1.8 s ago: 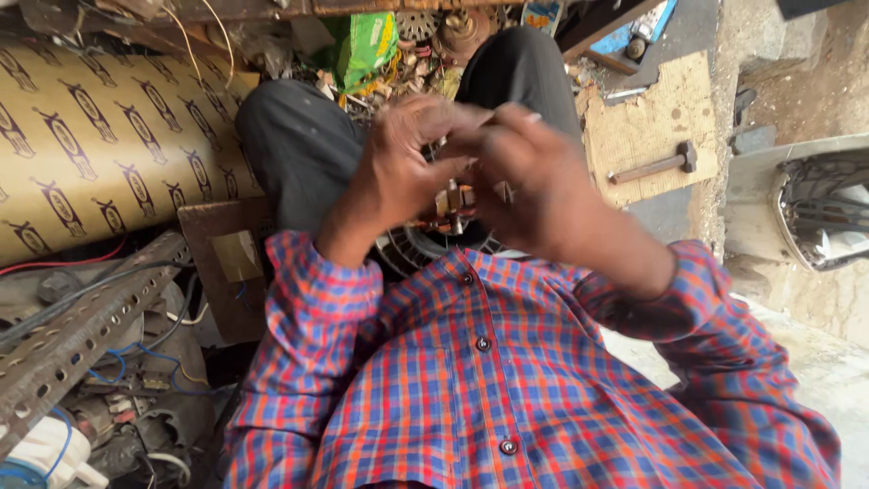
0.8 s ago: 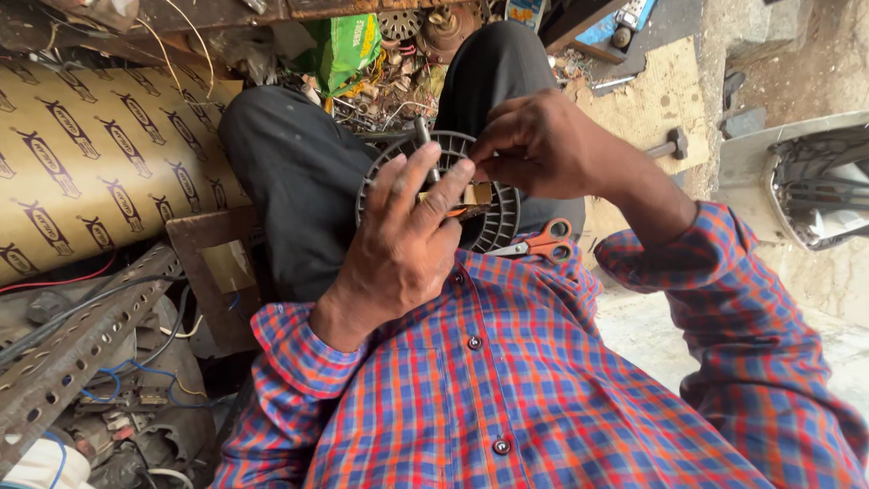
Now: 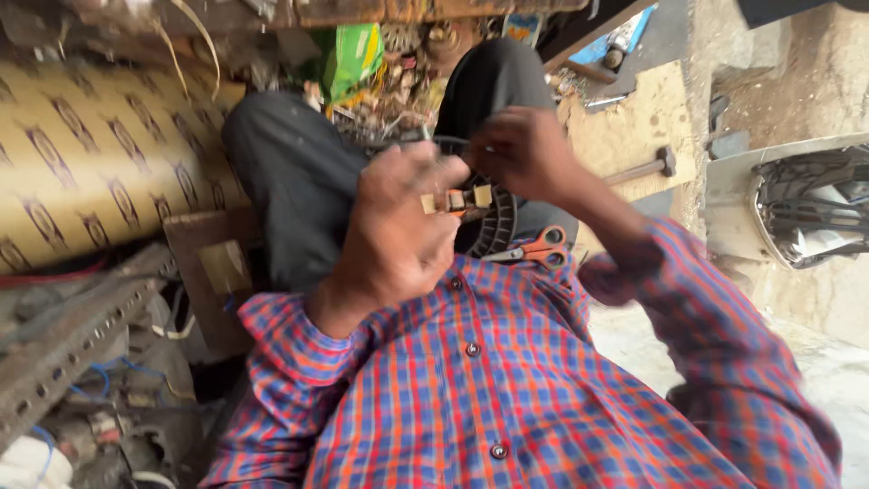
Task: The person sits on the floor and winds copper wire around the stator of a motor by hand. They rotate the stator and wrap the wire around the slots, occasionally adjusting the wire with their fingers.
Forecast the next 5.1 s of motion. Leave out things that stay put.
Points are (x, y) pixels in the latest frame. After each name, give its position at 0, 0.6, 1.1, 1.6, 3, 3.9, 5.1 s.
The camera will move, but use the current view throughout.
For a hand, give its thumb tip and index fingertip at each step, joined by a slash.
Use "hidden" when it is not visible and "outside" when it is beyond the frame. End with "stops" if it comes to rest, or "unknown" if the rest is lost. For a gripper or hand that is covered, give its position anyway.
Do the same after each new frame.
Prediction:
thin copper wire: hidden hidden hidden (479, 184) hidden hidden (466, 129)
left hand: (446, 234)/(443, 227) (446, 232)/(440, 227) (449, 207)/(457, 198) (446, 218)/(448, 207) (446, 229)/(441, 222) (469, 147)/(441, 140) (457, 144)/(436, 135)
right hand: (474, 161)/(471, 154) (475, 158)/(477, 145) (506, 249)/(491, 229) (489, 172)/(488, 163) (501, 156)/(507, 149) (479, 137)/(469, 125) (480, 134)/(480, 129)

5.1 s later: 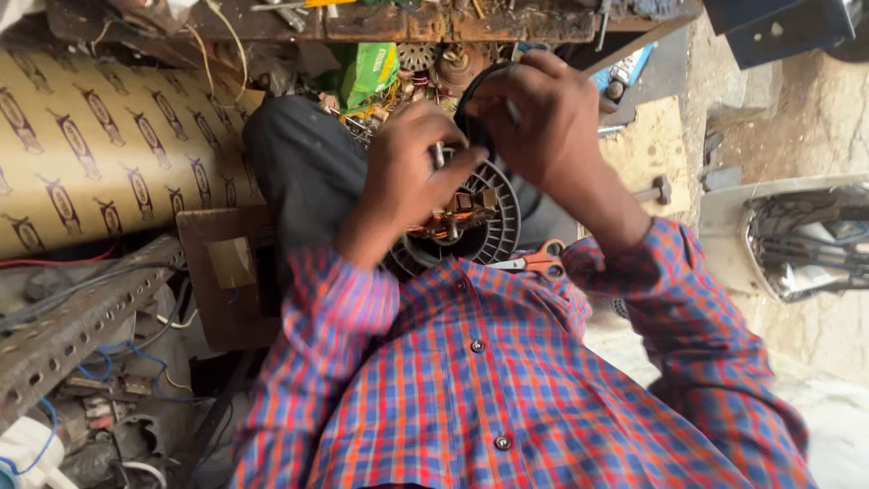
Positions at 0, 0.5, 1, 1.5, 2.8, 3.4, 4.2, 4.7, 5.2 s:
motor stator with metal shaft: (455, 211) (458, 204) (452, 206) (456, 206) (453, 207) (456, 213) (451, 207) (434, 217) (452, 214)
thin copper wire: (474, 143) hidden hidden hidden hidden hidden (481, 210) (475, 172) (470, 136)
left hand: (465, 155)/(446, 145) (439, 215)/(437, 192) (452, 234)/(454, 216) (458, 218)/(452, 187) (448, 235)/(451, 226) (445, 207)/(443, 188) (461, 235)/(462, 223) (466, 192)/(459, 183) (475, 159)/(446, 151)
right hand: (487, 148)/(487, 144) (486, 142)/(484, 134) (498, 175)/(497, 167) (505, 229)/(496, 221) (500, 179)/(497, 173) (512, 188)/(510, 185) (508, 216)/(502, 203) (472, 226)/(473, 218) (486, 130)/(483, 134)

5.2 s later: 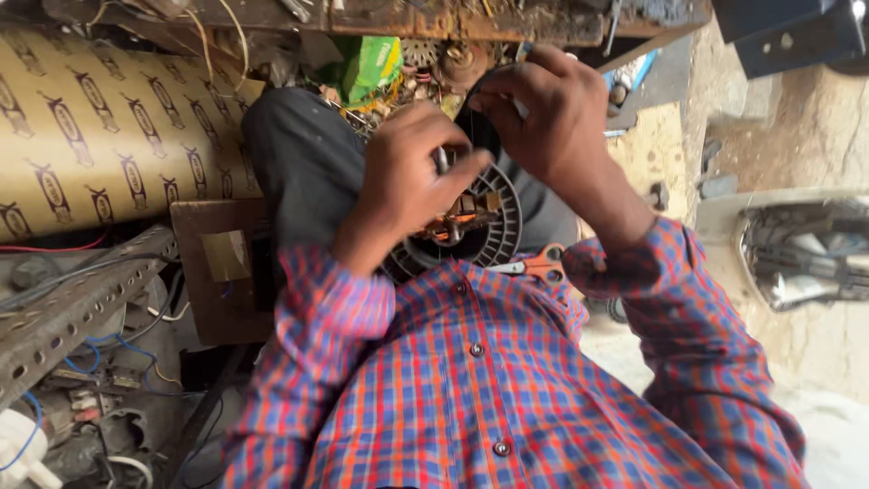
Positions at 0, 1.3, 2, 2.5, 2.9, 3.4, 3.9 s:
left hand: (479, 160)/(450, 150) (472, 170)/(458, 163) (463, 194)/(464, 183) (480, 160)/(456, 153) (458, 245)/(456, 236) (460, 235)/(460, 221) (456, 251)/(449, 194)
right hand: (490, 130)/(487, 134) (485, 170)/(478, 153) (475, 252)/(472, 243) (495, 116)/(495, 118) (493, 170)/(495, 164) (504, 244)/(496, 229) (503, 206)/(505, 161)

